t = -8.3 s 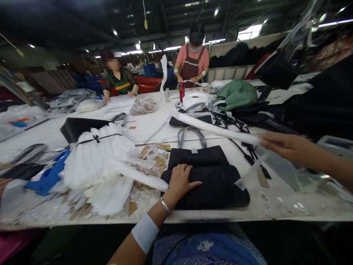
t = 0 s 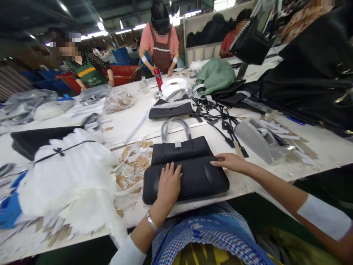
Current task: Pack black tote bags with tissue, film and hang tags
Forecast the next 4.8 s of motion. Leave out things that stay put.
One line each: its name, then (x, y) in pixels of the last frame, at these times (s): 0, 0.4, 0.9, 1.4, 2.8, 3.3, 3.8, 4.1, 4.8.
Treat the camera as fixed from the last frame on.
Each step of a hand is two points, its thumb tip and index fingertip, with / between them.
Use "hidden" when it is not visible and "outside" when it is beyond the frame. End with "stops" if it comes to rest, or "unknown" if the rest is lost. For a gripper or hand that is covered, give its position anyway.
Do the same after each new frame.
black tote bag: (185, 171) (185, 173) (184, 172) (185, 171) (168, 163) (180, 164) (183, 166) (183, 166) (187, 166)
translucent film strip: (256, 182) (293, 210) (247, 213) (245, 217) hidden (122, 236) (154, 210) (170, 197) (120, 245)
left hand: (178, 174)/(179, 166) (191, 174)/(188, 162) stops
right hand: (211, 163)/(214, 163) (212, 164)/(212, 165) (211, 159)/(209, 162) (212, 160)/(210, 162) (150, 167)/(156, 169) (168, 177)/(161, 175) (167, 185)/(157, 176) (166, 186)/(156, 178) (164, 187)/(154, 179)

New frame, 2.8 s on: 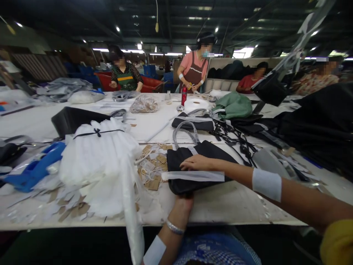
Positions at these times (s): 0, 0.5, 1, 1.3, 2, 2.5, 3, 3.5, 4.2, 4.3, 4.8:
black tote bag: (199, 166) (207, 171) (209, 173) (209, 173) (211, 174) (212, 173) (209, 173) (208, 174) (203, 174) stops
translucent film strip: hidden (154, 222) (184, 206) (198, 199) (168, 223) (216, 183) (217, 179) (220, 173) stops
right hand: (180, 166)/(180, 170) (191, 182)/(184, 178) (189, 188)/(182, 177) (188, 189)/(180, 179) (186, 190)/(178, 179) (186, 190)/(180, 182) (185, 190)/(179, 179) (185, 189)/(182, 179) (192, 201)/(195, 201) (191, 203)/(194, 202) (239, 164)/(234, 157)

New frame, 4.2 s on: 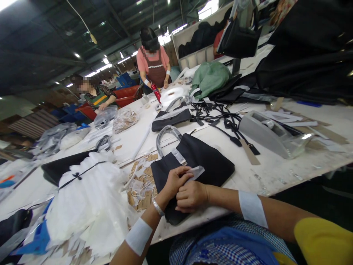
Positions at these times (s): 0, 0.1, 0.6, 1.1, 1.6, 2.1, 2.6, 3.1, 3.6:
translucent film strip: (193, 174) (194, 173) (194, 173) (195, 172) (196, 172) (198, 171) (234, 174) (196, 171) (195, 164)
left hand: (192, 174)/(191, 171) (194, 173)/(194, 171) (196, 172)/(197, 170) (196, 172)/(197, 170) (196, 172)/(197, 171) (196, 172)/(197, 170) (196, 173)/(197, 171) (194, 171)/(195, 165) (193, 171)/(195, 162)
right hand: (177, 210)/(184, 207) (177, 212)/(184, 208) (220, 147)/(214, 141) (220, 141)/(218, 140) (229, 135)/(232, 140) (222, 134)/(223, 136) unknown

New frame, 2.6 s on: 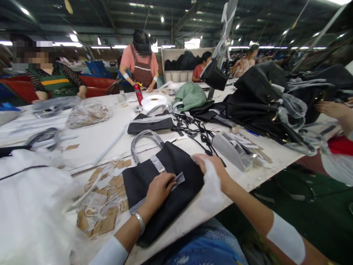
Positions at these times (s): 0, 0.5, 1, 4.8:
translucent film strip: (210, 184) (176, 181) (177, 173) hidden
left hand: (175, 183)/(176, 181) (173, 181)/(175, 175) (172, 181)/(175, 172) unknown

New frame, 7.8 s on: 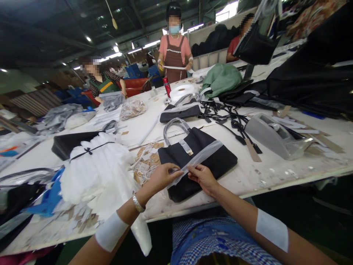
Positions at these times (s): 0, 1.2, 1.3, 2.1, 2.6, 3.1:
left hand: (181, 171)/(180, 172) (166, 188)/(172, 176) (167, 189)/(172, 176) (163, 179)/(163, 180) (184, 173)/(192, 165) (192, 174)/(195, 162)
right hand: (189, 166)/(189, 169) (186, 167)/(188, 171) (186, 167)/(188, 171) (186, 168)/(188, 171) (184, 167)/(185, 171) (207, 146)/(205, 140)

